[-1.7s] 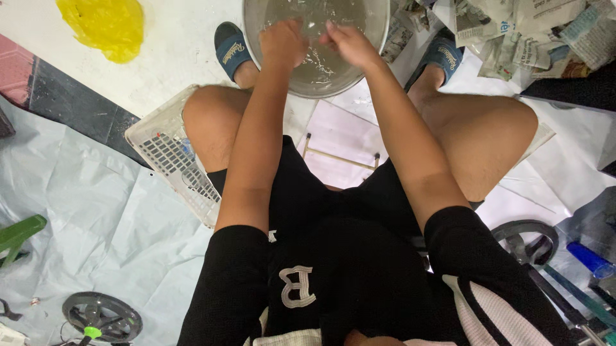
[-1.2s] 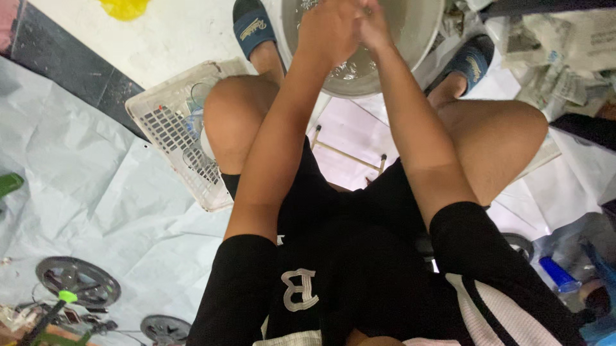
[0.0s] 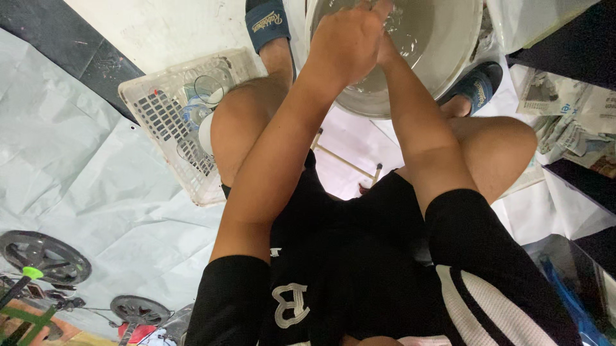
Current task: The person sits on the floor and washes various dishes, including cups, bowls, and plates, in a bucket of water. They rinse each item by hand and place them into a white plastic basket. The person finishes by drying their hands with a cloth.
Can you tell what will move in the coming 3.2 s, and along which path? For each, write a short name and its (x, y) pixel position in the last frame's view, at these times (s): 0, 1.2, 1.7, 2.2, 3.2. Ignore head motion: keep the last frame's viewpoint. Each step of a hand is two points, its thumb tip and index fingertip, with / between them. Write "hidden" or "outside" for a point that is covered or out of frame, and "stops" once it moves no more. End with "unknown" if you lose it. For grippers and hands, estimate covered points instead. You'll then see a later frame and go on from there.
small clear glass cup: hidden (376, 16) (387, 48) (359, 7) hidden
right hand: (351, 33)/(347, 20) (359, 17)/(366, 7) (404, 33)/(397, 30) (370, 27)/(380, 16) (346, 85)/(354, 62)

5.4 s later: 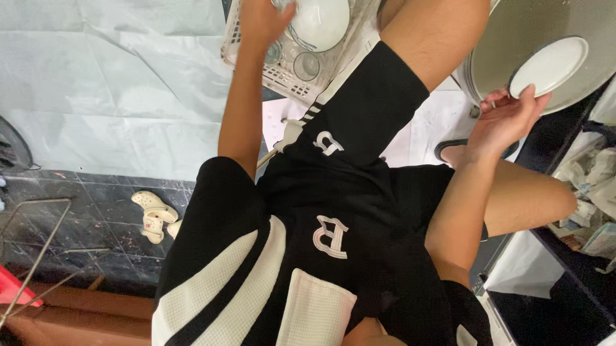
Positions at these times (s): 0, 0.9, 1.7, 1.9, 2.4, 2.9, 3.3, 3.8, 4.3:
small clear glass cup: (281, 5) (274, 37) (274, 37) (274, 37) hidden hidden hidden hidden hidden
small white dish with dark rim: (549, 66) (524, 58) (524, 57) (540, 52) (560, 31) (533, 21) (513, 14) (535, 5) (547, 7)
left hand: (294, 6)/outside (312, 45)/(309, 24) outside outside (572, 18)/outside (590, 2)/outside outside outside outside
right hand: (534, 87)/(539, 74) (516, 79)/(521, 76) (531, 75)/(535, 70) (544, 67)/(557, 63) (550, 29)/(562, 19) (489, 34)/(509, 12) (512, 20)/(509, 14) (549, 8)/(543, 8) (570, 4)/(567, 0)

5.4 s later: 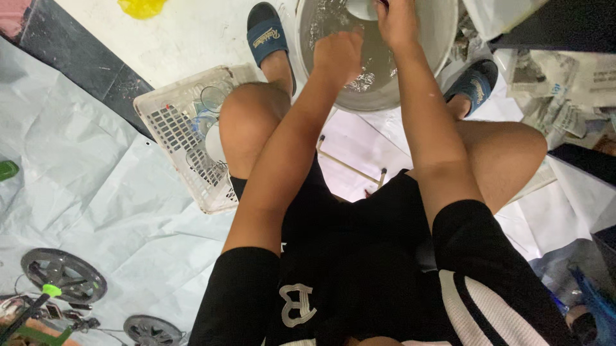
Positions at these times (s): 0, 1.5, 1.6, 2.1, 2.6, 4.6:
small white dish with dark rim: (364, 6) (366, 33) (366, 34) (360, 36) (363, 38) (385, 29)
left hand: (352, 56)/(354, 40) (361, 23)/(354, 17) (359, 23)/(354, 17) (363, 31)/(356, 14) (367, 39)/(358, 22) (365, 20)/(361, 8)
right hand: (378, 4)/outside (382, 14)/(381, 27) (382, 13)/(382, 27) (379, 14)/(382, 27) (374, 15)/(380, 14) (409, 31)/(422, 13)

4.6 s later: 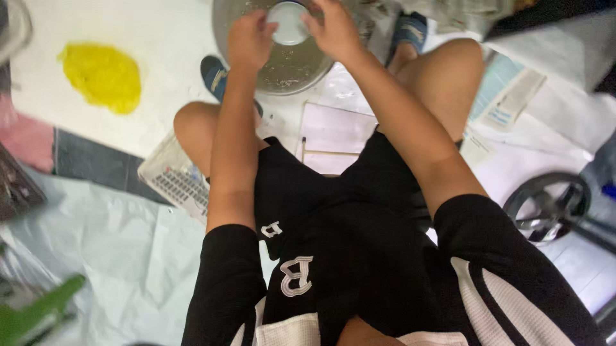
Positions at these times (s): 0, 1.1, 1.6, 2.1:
small white dish with dark rim: (288, 23) outside outside hidden
tall clear drinking glass: hidden hidden (588, 40) (430, 71)
left hand: (273, 25)/(266, 18) (308, 14)/(303, 23) outside (193, 131)/(195, 135)
right hand: (301, 14)/outside outside (540, 51)/(607, 32) (434, 89)/(475, 24)

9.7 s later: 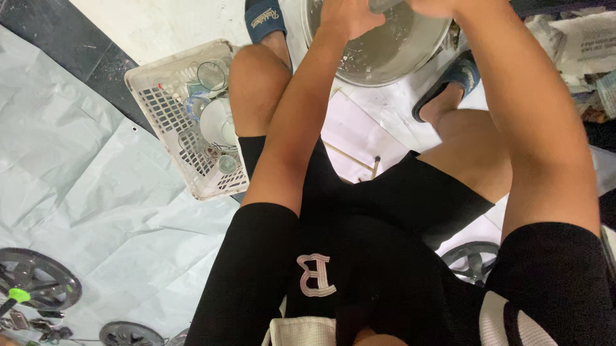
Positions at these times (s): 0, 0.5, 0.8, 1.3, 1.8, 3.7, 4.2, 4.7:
tall clear drinking glass: (384, 5) (375, 13) (371, 15) (366, 18) (368, 32) hidden (366, 24) (361, 23)

